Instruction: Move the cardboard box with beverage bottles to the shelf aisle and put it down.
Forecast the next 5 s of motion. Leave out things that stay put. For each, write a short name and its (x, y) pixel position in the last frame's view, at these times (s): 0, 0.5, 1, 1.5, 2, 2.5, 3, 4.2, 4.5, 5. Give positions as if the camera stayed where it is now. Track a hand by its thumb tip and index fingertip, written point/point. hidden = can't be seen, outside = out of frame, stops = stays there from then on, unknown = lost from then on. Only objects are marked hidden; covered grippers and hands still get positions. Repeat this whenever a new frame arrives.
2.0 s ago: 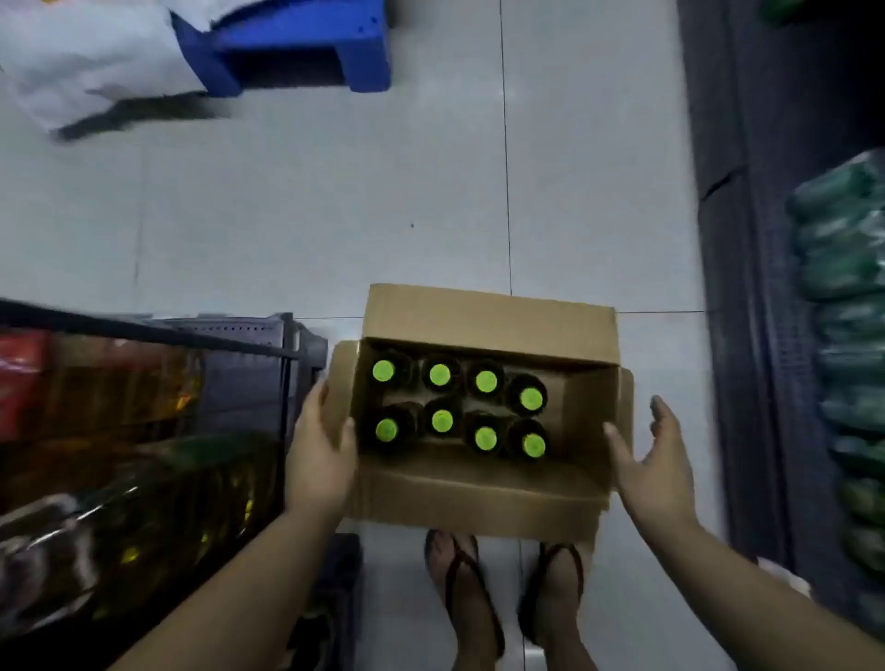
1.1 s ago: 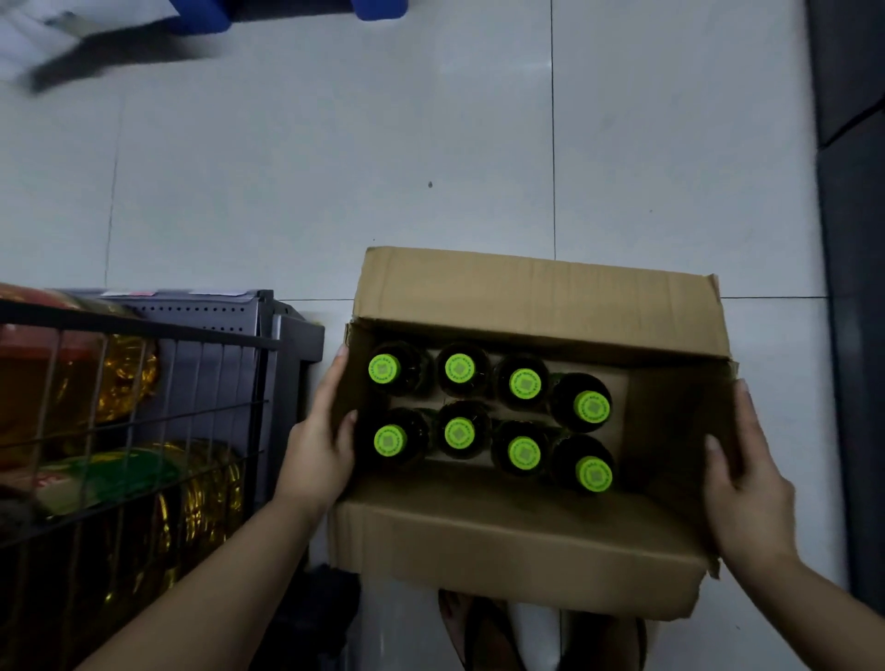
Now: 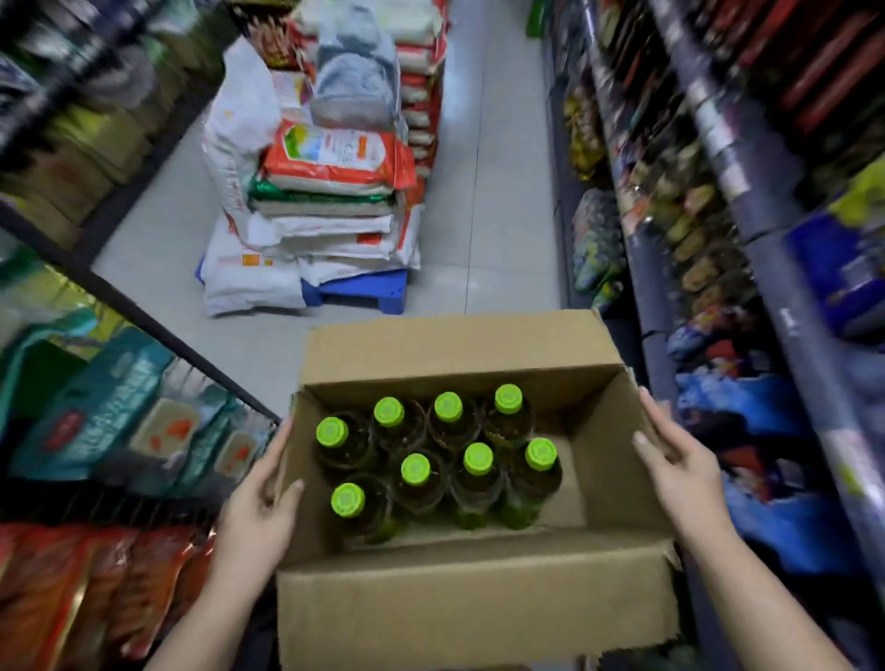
open cardboard box: (470, 484) (453, 424) (396, 406) outside outside hidden hidden hidden hidden outside
green tea bottle with green cap: (476, 487) (444, 444) (399, 432) outside outside hidden hidden hidden hidden hidden
green tea bottle with green cap: (531, 483) (502, 428) (416, 372) outside outside hidden hidden hidden hidden hidden
green tea bottle with green cap: (454, 426) (406, 390) (319, 433) outside hidden hidden hidden hidden hidden hidden
green tea bottle with green cap: (507, 419) (465, 384) (346, 368) outside hidden hidden hidden hidden hidden hidden
green tea bottle with green cap: (419, 487) (386, 461) (377, 496) outside outside hidden hidden hidden hidden hidden
green tea bottle with green cap: (397, 430) (349, 409) (297, 507) outside hidden hidden hidden hidden hidden hidden
left hand: (300, 486)/(293, 420) (265, 504)/(229, 434) (315, 668)/outside outside unknown
right hand: (631, 437)/(631, 392) (571, 334)/(557, 289) (404, 263)/(359, 237) outside unknown

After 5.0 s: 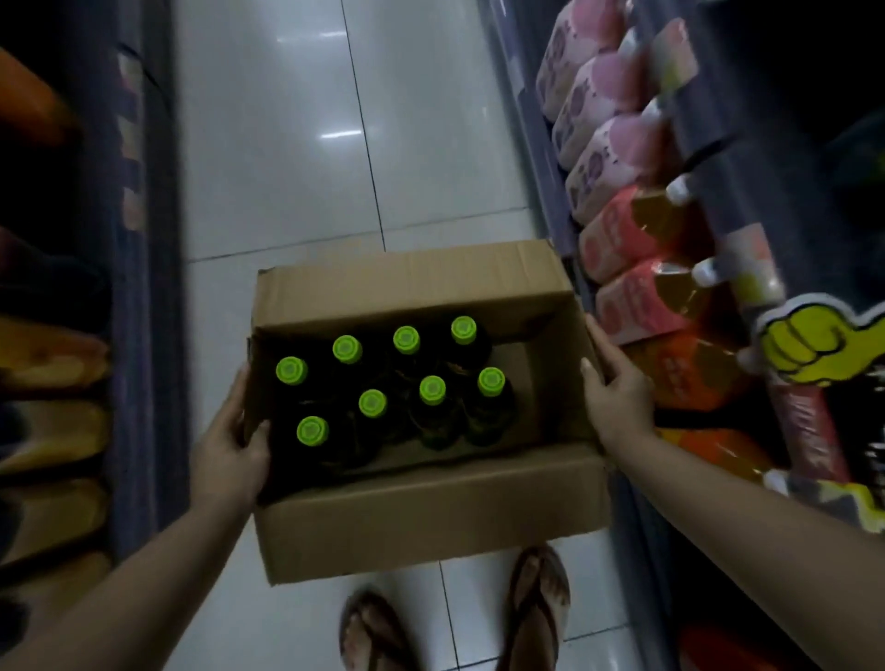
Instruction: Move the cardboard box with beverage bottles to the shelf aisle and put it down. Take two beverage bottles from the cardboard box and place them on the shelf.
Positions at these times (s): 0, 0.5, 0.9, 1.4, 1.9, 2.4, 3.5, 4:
open cardboard box: (422, 408) (423, 412) (444, 413) stops
green tea bottle with green cap: (434, 411) (426, 435) (430, 429) (430, 429) (439, 432) (446, 399) hidden hidden
green tea bottle with green cap: (488, 404) (477, 428) (483, 428) (483, 428) (490, 427) (576, 410) hidden hidden
green tea bottle with green cap: (409, 357) (418, 388) (412, 382) (412, 382) (412, 382) hidden hidden hidden
green tea bottle with green cap: (465, 347) (468, 380) (466, 379) (466, 379) (466, 379) (466, 379) hidden hidden
green tea bottle with green cap: (351, 365) (368, 382) (362, 382) (362, 382) (362, 382) (362, 382) hidden hidden
left hand: (268, 420)/(245, 361) (286, 434)/(277, 387) (305, 431)/(286, 390) (434, 437)/(415, 399) (445, 441)/(437, 409) (480, 432)/(472, 370) unknown
right hand: (585, 361)/(588, 316) (555, 383)/(564, 342) (552, 406)/(560, 356) (479, 428)/(494, 376) (476, 437)/(479, 397) (578, 452)/(595, 380) unknown

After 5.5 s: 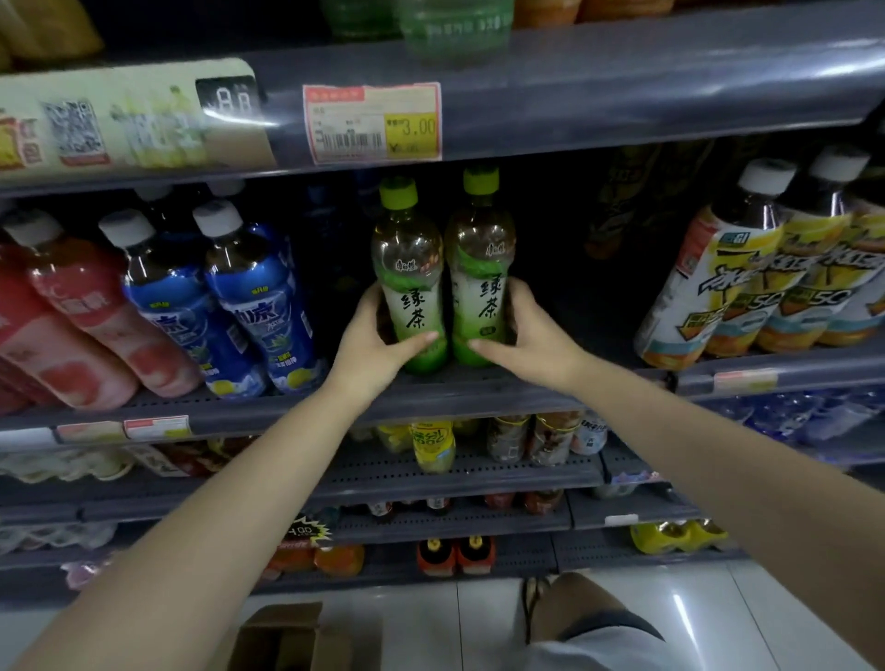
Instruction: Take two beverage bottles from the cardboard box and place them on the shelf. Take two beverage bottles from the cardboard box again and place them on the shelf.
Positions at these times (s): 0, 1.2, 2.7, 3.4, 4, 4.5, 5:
green tea bottle with green cap: (411, 279) (405, 250) hidden hidden hidden hidden hidden
green tea bottle with green cap: (480, 270) (463, 245) hidden hidden hidden hidden hidden
left hand: (439, 329)/(399, 282) (410, 284)/(374, 253) outside outside outside outside outside
right hand: (469, 340)/(496, 268) (460, 286)/(496, 249) outside outside outside outside outside

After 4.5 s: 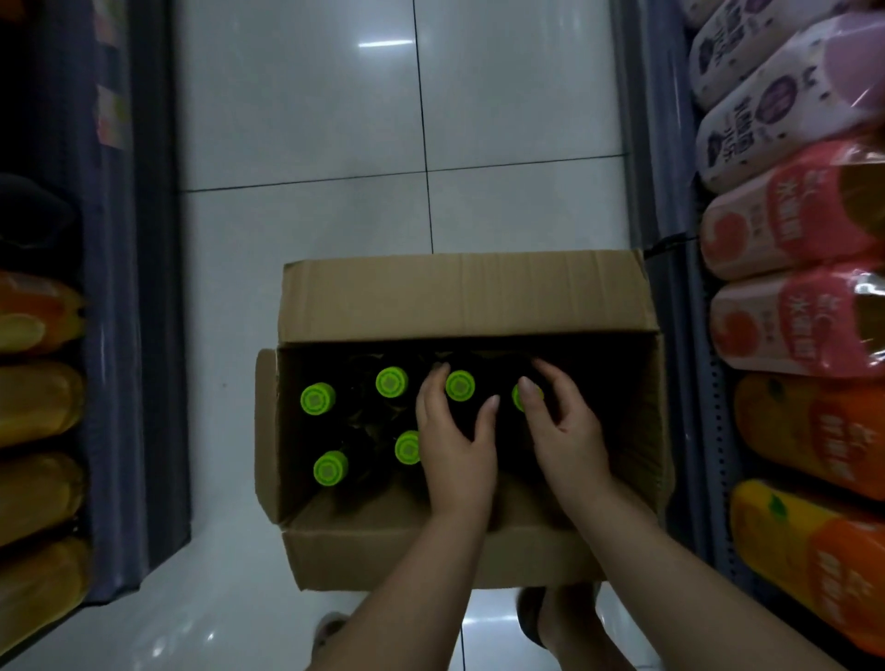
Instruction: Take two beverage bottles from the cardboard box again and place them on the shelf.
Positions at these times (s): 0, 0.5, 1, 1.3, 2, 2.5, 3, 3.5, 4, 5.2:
green tea bottle with green cap: (460, 389) (481, 399) hidden hidden hidden hidden hidden hidden hidden hidden
green tea bottle with green cap: (526, 396) (550, 398) hidden hidden hidden hidden hidden hidden hidden hidden
left hand: (490, 397)/(448, 363) (496, 401)/(486, 371) unknown
right hand: (522, 388)/(526, 359) (536, 412)/(549, 359) unknown

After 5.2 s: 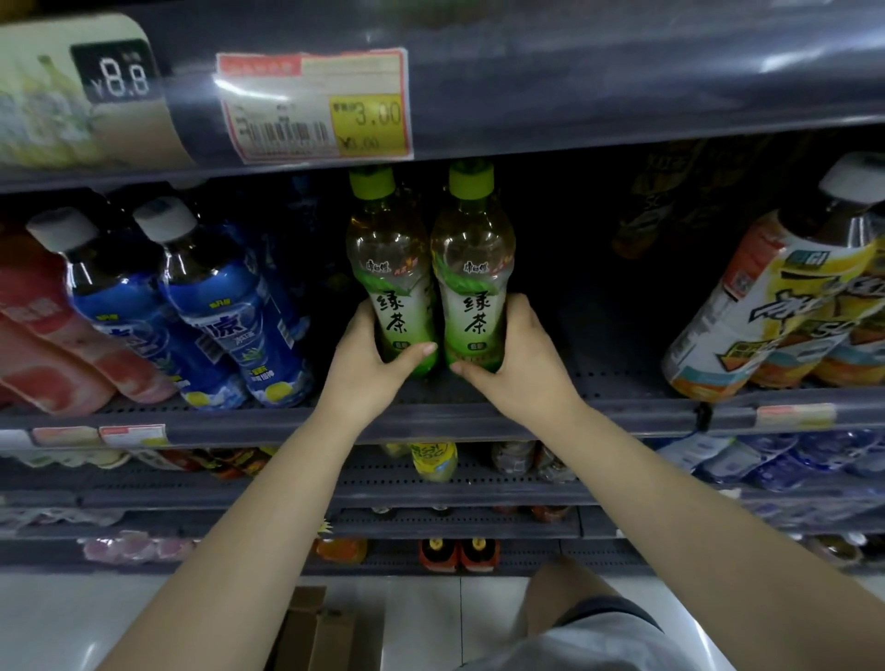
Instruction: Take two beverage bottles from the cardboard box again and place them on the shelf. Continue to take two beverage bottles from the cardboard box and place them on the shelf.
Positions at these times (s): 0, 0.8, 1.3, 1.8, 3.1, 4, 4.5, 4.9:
left hand: (432, 342)/(396, 295) (256, 565)/(241, 520) outside outside outside outside outside outside
right hand: (452, 362)/(490, 311) (314, 515)/(338, 481) outside outside outside outside outside outside

